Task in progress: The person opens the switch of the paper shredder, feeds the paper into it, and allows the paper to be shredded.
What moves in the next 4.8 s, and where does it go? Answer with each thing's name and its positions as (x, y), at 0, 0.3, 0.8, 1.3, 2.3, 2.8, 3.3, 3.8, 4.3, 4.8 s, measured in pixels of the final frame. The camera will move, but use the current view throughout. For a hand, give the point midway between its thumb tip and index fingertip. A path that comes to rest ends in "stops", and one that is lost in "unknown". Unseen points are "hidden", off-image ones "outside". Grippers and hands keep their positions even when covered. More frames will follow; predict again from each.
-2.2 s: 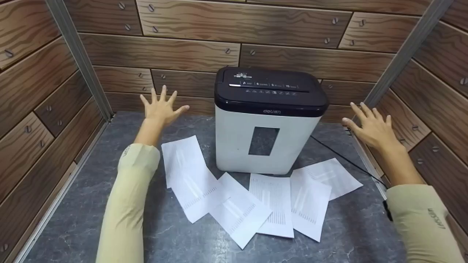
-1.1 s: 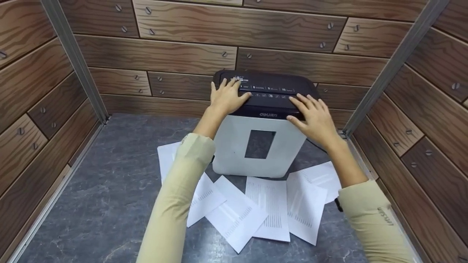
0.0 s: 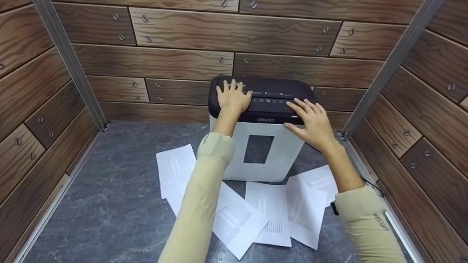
right hand: (291, 119) (291, 119) (291, 118) (291, 118) (291, 119) (291, 119) (292, 119) (298, 134) (264, 202) (261, 212)

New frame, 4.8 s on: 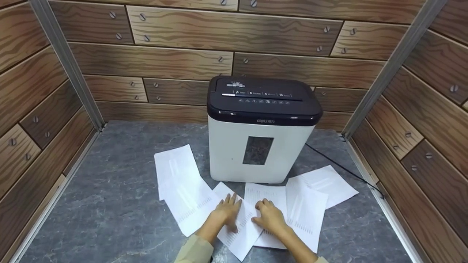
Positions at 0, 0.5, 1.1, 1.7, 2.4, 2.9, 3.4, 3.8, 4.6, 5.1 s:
printed white paper sheet: (242, 224) (243, 213) (250, 198) (257, 181) (261, 172) (263, 169) (263, 165) (269, 143) (275, 97) (269, 95)
right hand: (260, 214) (269, 202) (281, 188) (294, 183) (303, 175) (308, 168) (312, 160) (320, 145) (324, 103) (316, 101)

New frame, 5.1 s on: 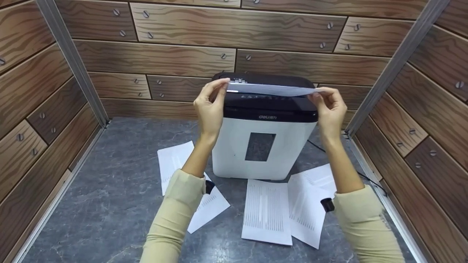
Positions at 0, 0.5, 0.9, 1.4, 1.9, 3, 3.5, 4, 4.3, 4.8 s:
printed white paper sheet: (271, 90) (271, 87) (268, 85) (268, 86) (269, 88) (257, 94) (257, 94) (257, 94) hidden hidden
left hand: (235, 89) (238, 81) (238, 80) (239, 81) (244, 86) (252, 113) (252, 113) unknown
right hand: (319, 97) (316, 98) (308, 99) (307, 99) (309, 100) (303, 117) stops

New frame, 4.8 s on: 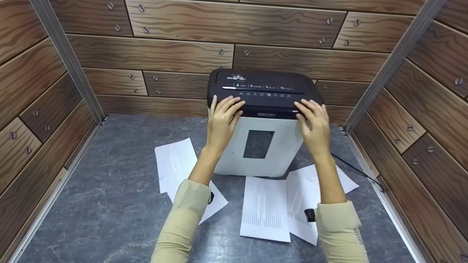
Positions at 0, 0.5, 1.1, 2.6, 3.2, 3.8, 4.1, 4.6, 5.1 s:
printed white paper sheet: (265, 207) (265, 207) (265, 207) (265, 207) (265, 208) (267, 207) (269, 205) (265, 187) (264, 179)

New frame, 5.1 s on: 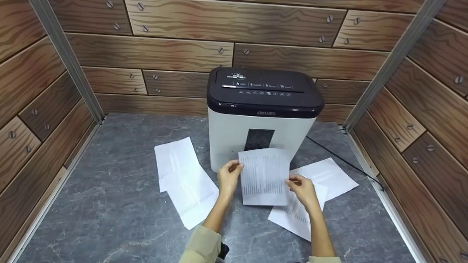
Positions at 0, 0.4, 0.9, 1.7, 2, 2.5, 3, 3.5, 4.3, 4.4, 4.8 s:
printed white paper sheet: (264, 178) (264, 177) (264, 174) (273, 152) (280, 133) (288, 97) (287, 80) (276, 79) (265, 83) (265, 82) (261, 85)
left hand: (248, 165) (245, 162) (244, 160) (246, 142) (247, 125) (249, 91) (246, 76) (240, 77) (236, 83) (235, 83) (232, 86)
right hand: (291, 182) (293, 181) (293, 179) (310, 154) (320, 135) (337, 98) (336, 76) (319, 81) (306, 90) (307, 89) (304, 93)

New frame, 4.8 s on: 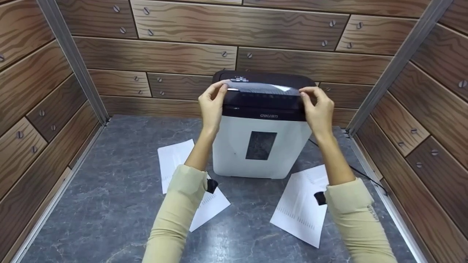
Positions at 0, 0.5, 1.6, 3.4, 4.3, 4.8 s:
left hand: (235, 89) (246, 110) (248, 113) unknown
right hand: (306, 96) (302, 114) (301, 116) unknown

